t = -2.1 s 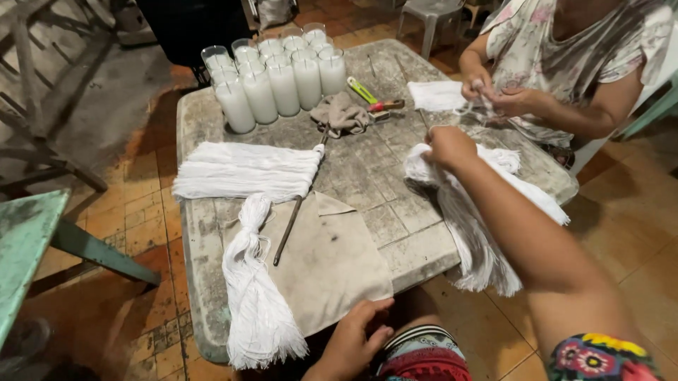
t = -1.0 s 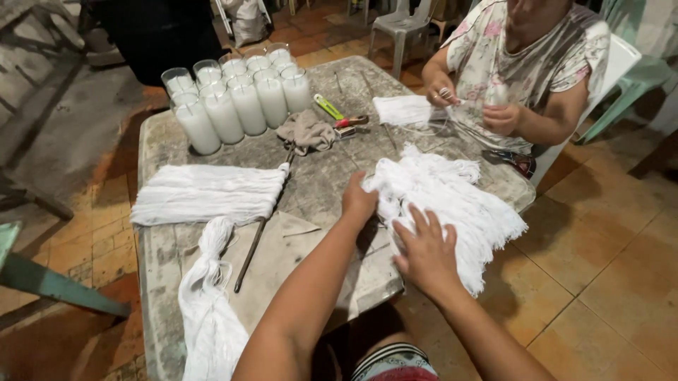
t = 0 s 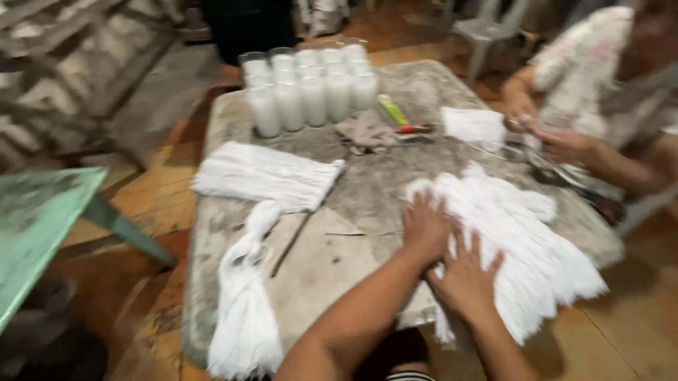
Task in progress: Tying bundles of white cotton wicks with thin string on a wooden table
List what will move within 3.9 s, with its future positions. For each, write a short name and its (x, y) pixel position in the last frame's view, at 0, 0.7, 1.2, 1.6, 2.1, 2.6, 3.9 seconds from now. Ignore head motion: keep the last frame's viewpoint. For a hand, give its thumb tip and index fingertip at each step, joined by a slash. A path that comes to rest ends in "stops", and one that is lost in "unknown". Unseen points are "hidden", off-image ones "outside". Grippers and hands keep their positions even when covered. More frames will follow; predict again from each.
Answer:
white cotton wick bundle: (246, 291) (244, 301) (293, 310) (343, 293) (337, 301) (351, 304) (234, 242)
white cotton wick bundle: (450, 254) (445, 267) stops
left hand: (445, 203)/(427, 190) (245, 237)/(237, 221) (297, 285)/(282, 227) (311, 270)/(298, 238) (315, 284)/(317, 278) (321, 288)/(324, 282) (238, 212)/(271, 191)
right hand: (424, 268)/(439, 237) (414, 264)/(443, 227) (276, 355)/(290, 302) (375, 315)/(370, 277) (339, 284)/(336, 269) (321, 286)/(330, 283) (474, 206)/(492, 205)

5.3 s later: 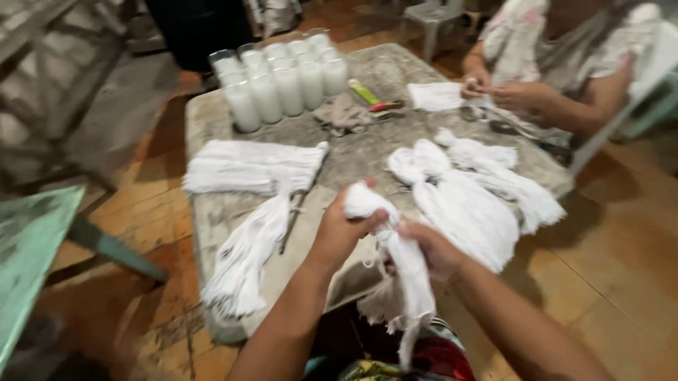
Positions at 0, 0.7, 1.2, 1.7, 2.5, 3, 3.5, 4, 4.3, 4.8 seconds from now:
white cotton wick bundle: (403, 259) (368, 257) (370, 256) (373, 256) (377, 254) (377, 254) (370, 259) (385, 259) (428, 233) (413, 245)
left hand: (388, 216)/(368, 179) (357, 233)/(350, 233) (356, 240)/(342, 240) (358, 230)/(361, 223) (356, 220)/(354, 218) (302, 206)/(304, 207) (357, 225)/(354, 223) (244, 192)/(249, 195) (233, 179)/(235, 179) (381, 234)/(373, 219)
right hand: (395, 235)/(388, 236) (355, 240)/(355, 236) (360, 238)/(358, 230) (355, 239)/(355, 233) (355, 227)/(358, 228) (360, 221)/(357, 226) (345, 231)/(345, 233) (367, 244)/(365, 239) (411, 202)/(409, 210) (393, 217)/(389, 223)

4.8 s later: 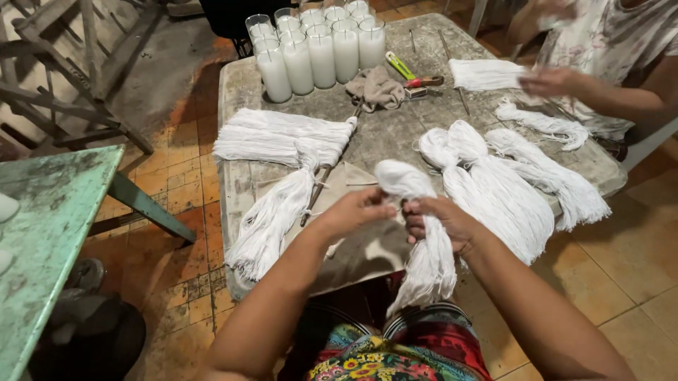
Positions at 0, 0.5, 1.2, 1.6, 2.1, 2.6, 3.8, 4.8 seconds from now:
white cotton wick bundle: (428, 235) (420, 247) (404, 241) (385, 242) (379, 246) (391, 240) (394, 231) (393, 220)
left hand: (396, 221)/(388, 205) (363, 185)/(363, 186) (333, 242)/(328, 241) (329, 255)/(324, 252) (344, 223)/(340, 219) (344, 230)/(346, 227) (350, 215)/(350, 216) (367, 217)/(371, 195)
right hand: (410, 205)/(405, 211) (398, 221)/(395, 227) (382, 219)/(382, 217) (363, 222)/(363, 217) (350, 232)/(355, 231) (372, 241)/(371, 227) (371, 213)/(375, 202) (382, 197)/(375, 190)

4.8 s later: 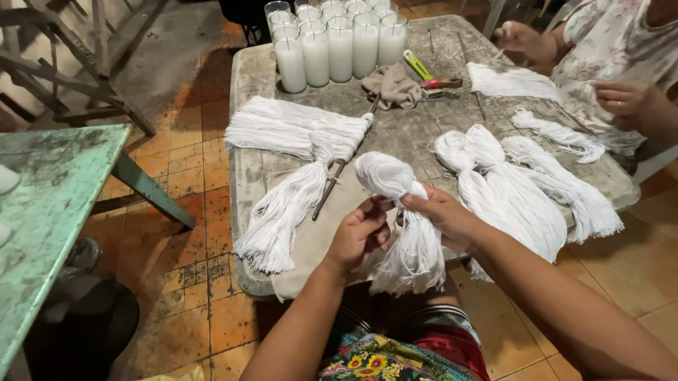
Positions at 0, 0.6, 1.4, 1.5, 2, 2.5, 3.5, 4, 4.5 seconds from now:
white cotton wick bundle: (411, 222) (422, 223) (428, 234) (429, 237) (430, 238) (429, 247) (373, 246) (370, 247) (369, 242)
left hand: (385, 217)/(390, 195) (391, 218)/(369, 205) (388, 224)/(390, 228) (398, 234)/(399, 232) (402, 231)/(399, 217) (397, 235)/(396, 226) (360, 206)/(352, 204) (364, 200)/(362, 205) (361, 188)/(363, 194)
right hand: (403, 198)/(395, 191) (408, 200)/(401, 192) (408, 199)/(414, 217) (408, 202)/(414, 221) (408, 216)/(402, 228) (404, 223)/(393, 225) (377, 211)/(375, 200) (365, 213)/(368, 209) (372, 199)/(373, 193)

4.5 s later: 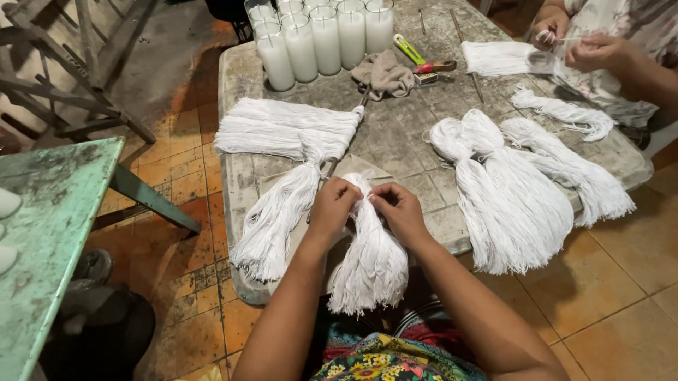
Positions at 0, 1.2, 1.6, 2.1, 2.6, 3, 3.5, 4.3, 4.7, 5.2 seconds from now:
left hand: (358, 189)/(360, 194) (364, 193)/(361, 178) (364, 186)/(366, 162) (367, 197)/(362, 191) (361, 198)/(365, 193) (358, 193)/(356, 187) (360, 190)/(352, 184) (352, 197)/(353, 197) (353, 196)/(355, 196) (339, 194)/(341, 201)
right hand: (371, 199)/(371, 192) (371, 182)/(370, 179) (366, 192)/(365, 189) (364, 185)/(365, 185) (360, 195)/(359, 193) (362, 203)/(361, 198) (364, 193)/(360, 194) (364, 202)/(361, 196) (364, 195)/(365, 198) (385, 175)/(385, 182)

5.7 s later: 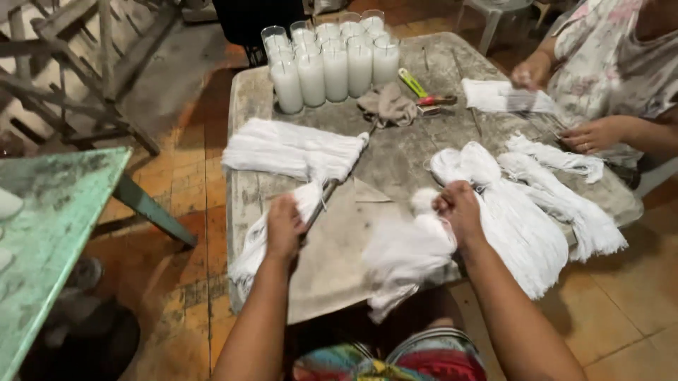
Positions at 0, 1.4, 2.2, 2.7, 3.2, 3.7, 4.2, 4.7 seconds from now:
white cotton wick bundle: (415, 243) (395, 252) (395, 254) (395, 255) (397, 255) (394, 255) (379, 267) (375, 264)
left hand: (294, 191)/(299, 198) (372, 223)/(370, 219) (375, 213)/(378, 208) (381, 208)/(378, 205) (389, 214)/(385, 209) (404, 256)/(408, 256) (376, 208)/(376, 204) (367, 193)/(370, 178)
right hand: (448, 183)/(450, 187) (408, 190)/(404, 196) (409, 189)/(404, 193) (408, 190)/(404, 194) (401, 195)/(404, 201) (506, 306)/(483, 258) (368, 218)/(370, 213) (358, 217)/(362, 213)

